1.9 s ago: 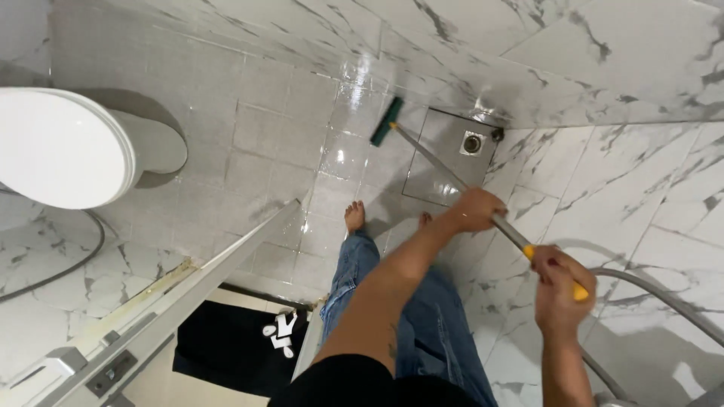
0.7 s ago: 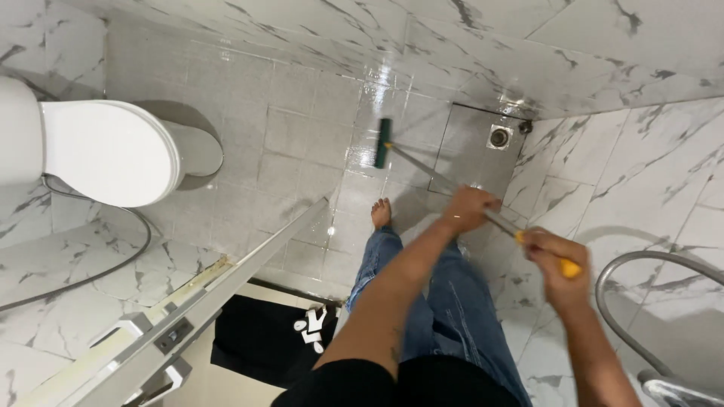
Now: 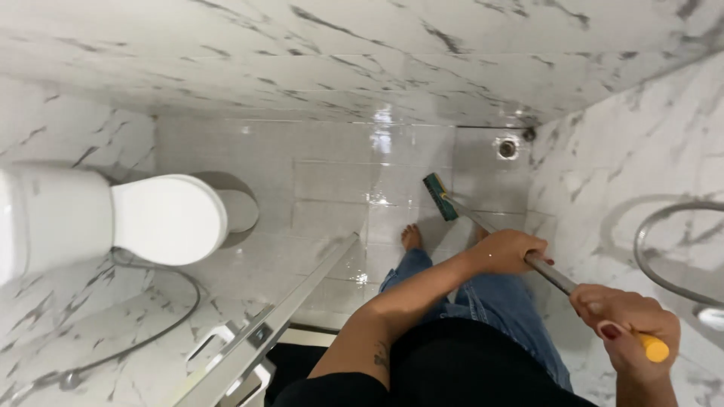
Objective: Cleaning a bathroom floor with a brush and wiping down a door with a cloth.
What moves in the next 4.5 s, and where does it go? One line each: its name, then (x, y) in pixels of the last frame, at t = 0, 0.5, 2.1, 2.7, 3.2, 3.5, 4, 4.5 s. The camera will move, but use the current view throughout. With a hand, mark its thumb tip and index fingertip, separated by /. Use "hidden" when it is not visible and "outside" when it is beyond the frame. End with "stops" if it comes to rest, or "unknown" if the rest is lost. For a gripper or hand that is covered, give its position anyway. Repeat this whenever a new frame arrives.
long-handled green floor brush with yellow grip: (486, 226) (399, 203) (368, 248) (496, 398) outside stops
maroon plaid cloth: hidden hidden outside outside outside outside outside (285, 295)
white grooved door with silver handle: (277, 317) (216, 396) (303, 353) stops
left hand: (547, 258)/(527, 254) (320, 245)/(304, 239) (386, 249)/(376, 249) outside outside outside outside (290, 336)/(293, 313)
right hand: (606, 317)/(627, 337) (460, 221)/(477, 231) (405, 329)/(388, 311) (382, 318)/(368, 323) unknown

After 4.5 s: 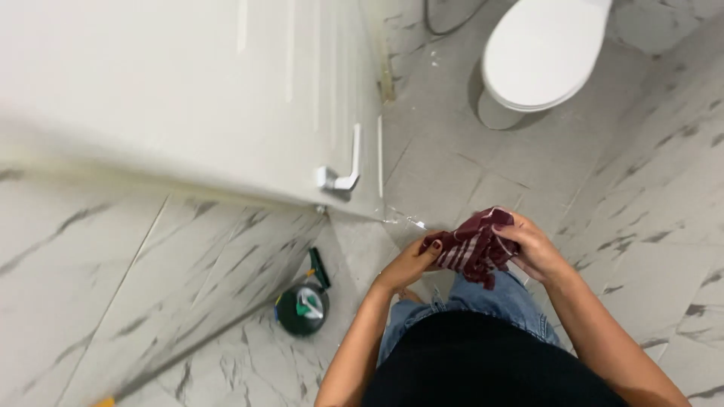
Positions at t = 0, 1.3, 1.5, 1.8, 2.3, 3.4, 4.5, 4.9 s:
maroon plaid cloth: (473, 245) (531, 58) (507, 48) (516, 15) outside (587, 49) (519, 7) outside
left hand: (438, 241)/(445, 234) (491, 52)/(484, 56) (471, 61)/(471, 68) (493, 23)/(483, 29) (508, 21)/(496, 28) (509, 18)/(496, 26) (482, 48)/(473, 48) (470, 54)/(464, 57)
right hand: (497, 224)/(484, 221) (524, 63)/(514, 50) (500, 50)/(495, 39) (504, 15)/(503, 2) outside (574, 47)/(592, 37) (512, 14)/(511, 3) outside

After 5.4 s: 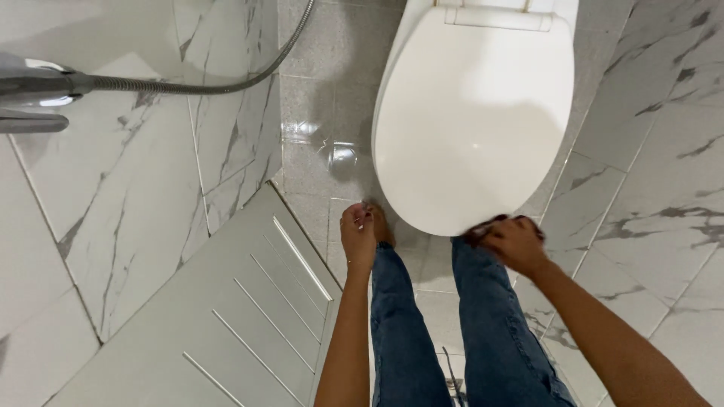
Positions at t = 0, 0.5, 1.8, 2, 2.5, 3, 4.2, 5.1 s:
maroon plaid cloth: (496, 230) (606, 274) outside outside outside outside (719, 276) (546, 253)
left hand: (371, 215)/(363, 204) (600, 245)/(577, 224) outside outside outside/(716, 283) outside outside/(674, 262) (550, 256)/(518, 225)
right hand: (486, 241)/(484, 236) (622, 291)/(617, 238) outside outside outside outside outside (587, 249)/(558, 233)

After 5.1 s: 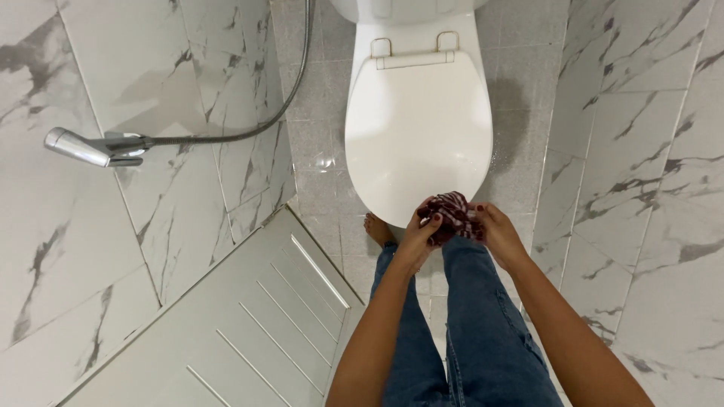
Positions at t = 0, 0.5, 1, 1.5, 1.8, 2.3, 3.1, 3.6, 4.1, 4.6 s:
maroon plaid cloth: (449, 217) (443, 185) (423, 212) (431, 214) (424, 178) (408, 160) (402, 75) (458, 131) (457, 84) (367, 104)
left hand: (440, 215)/(431, 200) (424, 222)/(416, 198) (410, 225)/(405, 219) (393, 226)/(385, 219) (383, 219)/(366, 205) (366, 171)/(352, 172) (364, 133)/(327, 134) (375, 127)/(333, 130) (374, 128)/(334, 128) (322, 168)/(321, 177)
right hand: (474, 210)/(466, 204) (474, 179)/(459, 184) (440, 220)/(433, 213) (464, 222)/(461, 207) (475, 211)/(472, 192) (426, 176)/(429, 145) (389, 84)/(397, 54) (453, 140)/(473, 119) (445, 104)/(465, 75) (340, 123)/(345, 93)

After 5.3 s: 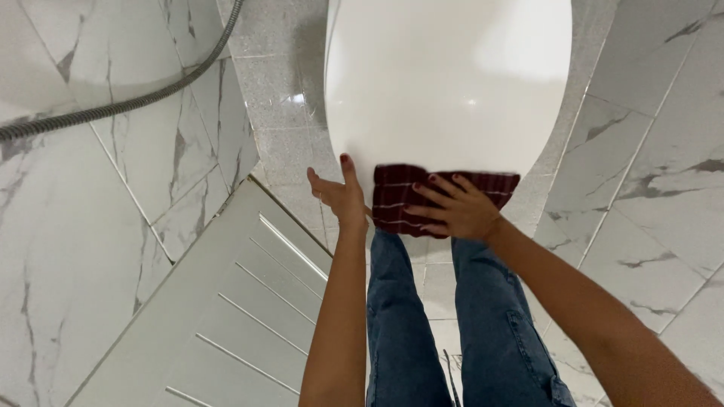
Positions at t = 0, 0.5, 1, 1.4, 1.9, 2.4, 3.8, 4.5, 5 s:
maroon plaid cloth: (436, 200) (486, 166) (545, 127) (450, 255) outside outside outside outside outside
left hand: (348, 156)/(309, 172) (393, 151)/(315, 142) (398, 156)/(318, 145) (396, 166)/(327, 156) outside/(409, 356) outside outside outside outside

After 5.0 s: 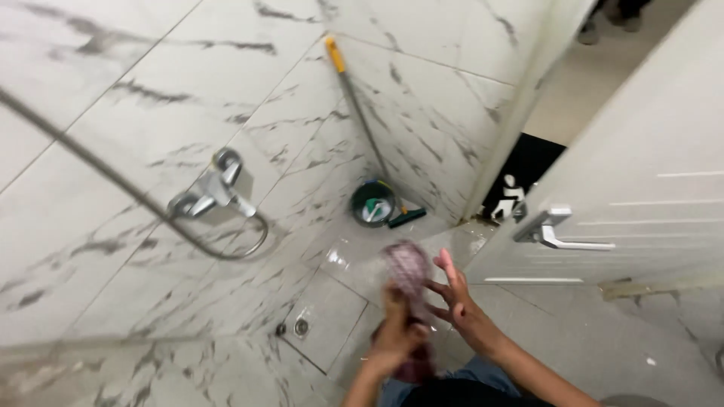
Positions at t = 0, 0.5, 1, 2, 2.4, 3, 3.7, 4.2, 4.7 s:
maroon plaid cloth: (409, 300) outside outside (710, 82) outside outside outside (582, 131) (627, 76)
white grooved door with silver handle: (633, 181) outside outside outside outside outside outside (703, 104) (682, 113)
left hand: (417, 329)/(397, 294) (569, 117)/(595, 98) (599, 61)/(609, 55) (598, 32)/(565, 22) (602, 19)/(574, 35) (572, 27)/(553, 60) (586, 19)/(587, 9) (542, 23)/(578, 34) (555, 51)/(570, 51)
right hand: (449, 308)/(454, 268) outside (638, 84)/(668, 37) (667, 84)/(700, 52) outside outside outside (549, 131)/(539, 111) (571, 82)/(576, 63)

